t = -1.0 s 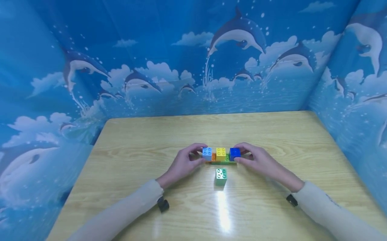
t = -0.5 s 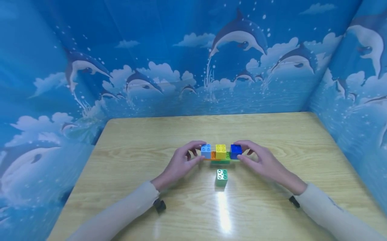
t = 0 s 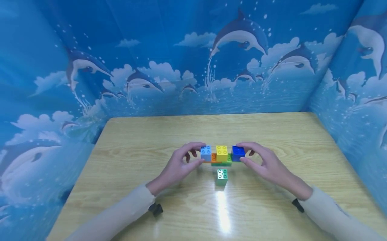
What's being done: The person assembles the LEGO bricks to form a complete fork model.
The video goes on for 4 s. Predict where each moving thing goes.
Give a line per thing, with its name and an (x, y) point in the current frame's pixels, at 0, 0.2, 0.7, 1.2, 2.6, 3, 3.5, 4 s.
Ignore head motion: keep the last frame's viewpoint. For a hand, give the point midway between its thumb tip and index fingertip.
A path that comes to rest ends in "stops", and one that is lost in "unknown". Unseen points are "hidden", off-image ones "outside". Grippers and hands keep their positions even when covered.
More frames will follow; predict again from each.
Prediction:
multicolored LEGO fork head with three prongs: (222, 156) (223, 158) (223, 163) (224, 166) (224, 168) stops
left hand: (204, 154) (205, 156) (205, 160) (205, 163) (205, 167) (205, 169) (206, 171) (206, 172)
right hand: (239, 153) (241, 155) (242, 160) (243, 163) (244, 168) stops

